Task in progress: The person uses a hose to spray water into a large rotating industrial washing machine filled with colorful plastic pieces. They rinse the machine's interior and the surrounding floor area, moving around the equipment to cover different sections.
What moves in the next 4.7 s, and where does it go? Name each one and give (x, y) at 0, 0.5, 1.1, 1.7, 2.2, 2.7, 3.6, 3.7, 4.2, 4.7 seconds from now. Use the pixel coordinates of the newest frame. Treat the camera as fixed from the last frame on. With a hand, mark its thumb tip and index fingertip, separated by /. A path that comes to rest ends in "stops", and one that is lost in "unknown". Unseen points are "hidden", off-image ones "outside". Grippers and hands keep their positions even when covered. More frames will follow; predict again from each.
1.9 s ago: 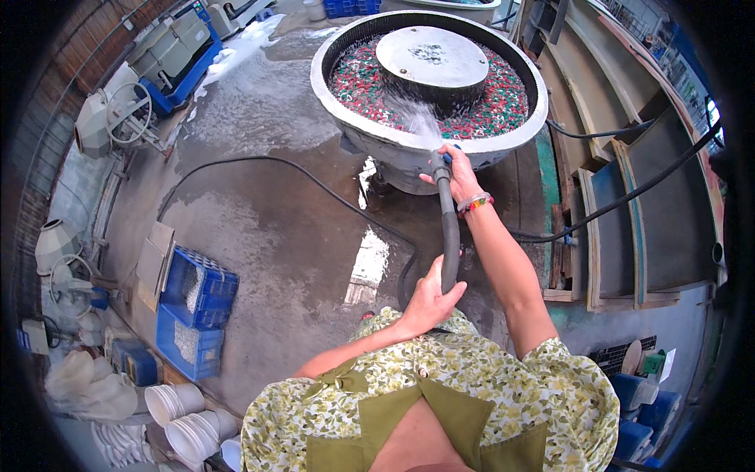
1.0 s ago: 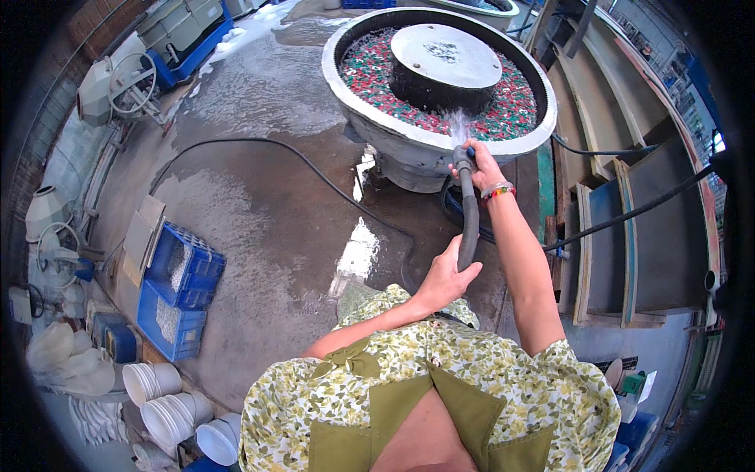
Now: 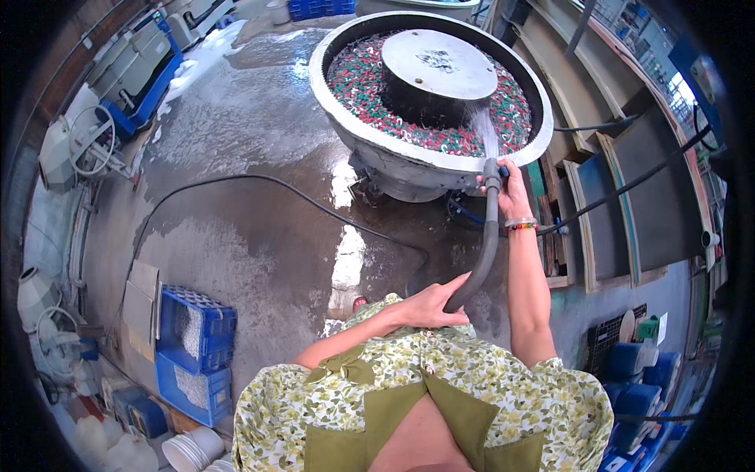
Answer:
dark gray water hose with blue valve: (491, 234) (427, 213) (493, 226) (506, 231) (529, 240) (501, 230) (401, 199) (378, 195) (413, 212) (462, 211)
left hand: (469, 315)/(474, 269) (436, 283)/(431, 254) (471, 297)/(473, 268) (499, 304)/(496, 277) (525, 311)/(521, 284) (504, 304)/(500, 281) (386, 269)/(385, 247) (371, 266)/(368, 244) (389, 276)/(390, 252) (453, 286)/(459, 277)
right hand: (498, 160)/(491, 163) (410, 131)/(409, 137) (503, 149)/(496, 153) (504, 164)/(496, 164) (521, 171)/(512, 166) (493, 152)/(487, 156) (413, 128)/(412, 135) (385, 124)/(387, 131) (432, 140)/(430, 146) (469, 132)/(464, 137)

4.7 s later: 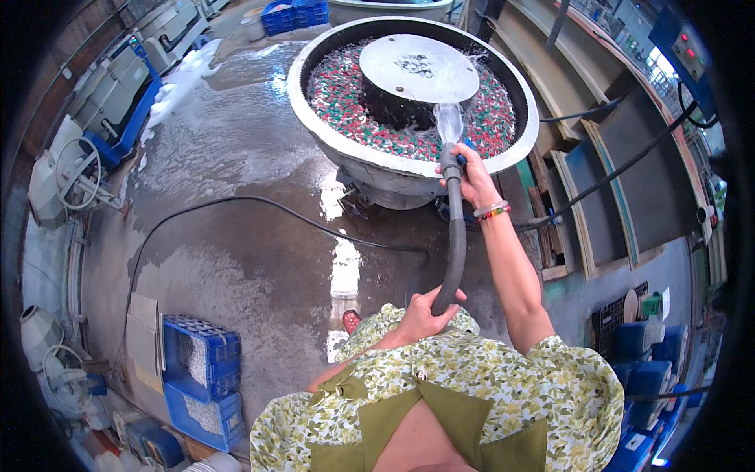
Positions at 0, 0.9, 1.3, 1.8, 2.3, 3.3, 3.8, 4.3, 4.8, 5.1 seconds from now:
dark gray water hose with blue valve: (457, 230) (497, 232) (480, 232) (499, 235) (487, 241) (514, 243) (498, 244) (409, 235) (300, 254) (282, 246)
left hand: (455, 307)/(460, 298) (496, 305)/(499, 297) (498, 300)/(500, 291) (510, 305)/(512, 296) (516, 303)/(519, 298) (519, 309)/(520, 300) (515, 310)/(515, 300) (439, 308)/(438, 298) (299, 287)/(297, 272) (272, 279)/(274, 261)
right hand: (455, 146)/(450, 152) (492, 155)/(485, 159) (459, 163)/(454, 167) (483, 155)/(475, 159) (450, 165)/(443, 169) (507, 168)/(499, 173) (478, 172)/(472, 178) (375, 166)/(376, 173) (293, 203)/(299, 209) (280, 195)/(286, 201)

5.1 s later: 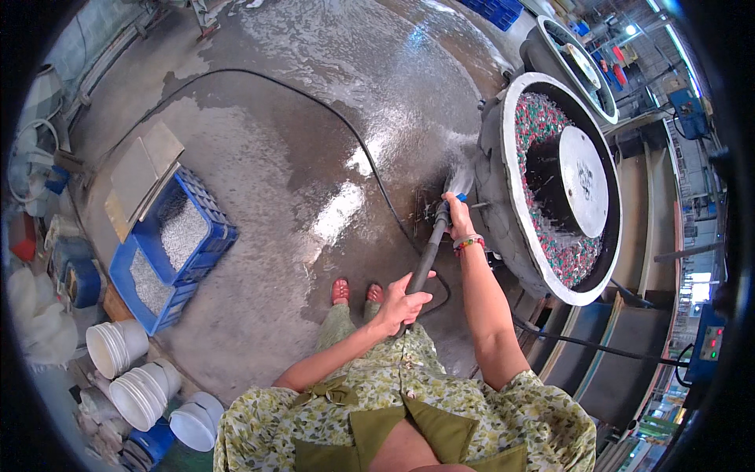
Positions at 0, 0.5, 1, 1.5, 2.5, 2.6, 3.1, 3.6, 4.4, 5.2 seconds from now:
dark gray water hose with blue valve: (429, 253) (407, 164) (397, 125) (352, 106) (329, 71) (333, 66) (335, 23) outside (321, 9) outside
left hand: (430, 298)/(432, 274) (412, 189)/(414, 175) (407, 123)/(405, 118) (365, 90)/(368, 92) (327, 52)/(324, 53) (332, 47)/(330, 47) (341, 18)/(342, 21) outside (307, 8)/(304, 9) outside
right hand: (445, 193)/(442, 201) (442, 208)/(440, 214) (412, 200)/(407, 218) (394, 160)/(393, 175) (387, 102)/(388, 117) (390, 97)/(391, 111) (376, 38)/(374, 55) (369, 1)/(371, 15) (369, 2)/(377, 10) outside

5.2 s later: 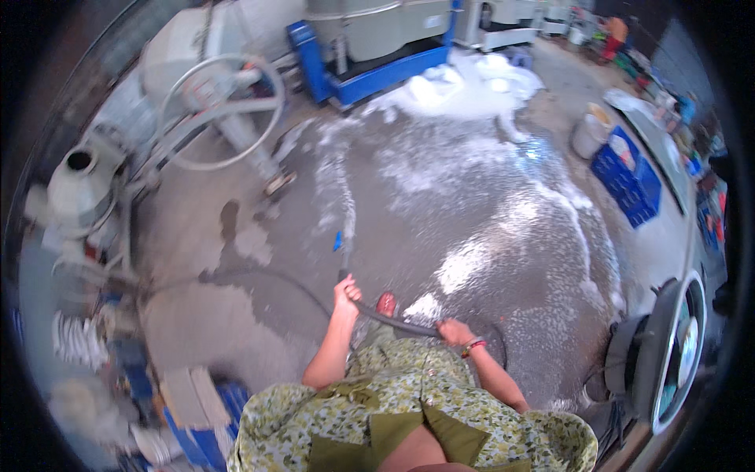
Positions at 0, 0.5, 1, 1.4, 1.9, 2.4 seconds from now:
dark gray water hose with blue valve: (363, 308) (370, 233) (403, 192) (432, 171) (395, 168) (377, 143)
left hand: (352, 279)/(350, 273) (372, 205)/(374, 198) (397, 158)/(393, 153) (420, 139)/(412, 140) (375, 145)/(366, 148) (376, 127)/(375, 128)
right hand: (439, 334)/(440, 329) (432, 280)/(437, 280) (464, 231)/(464, 233) (493, 207)/(491, 204) (461, 188)/(461, 187) (437, 169)/(438, 175)

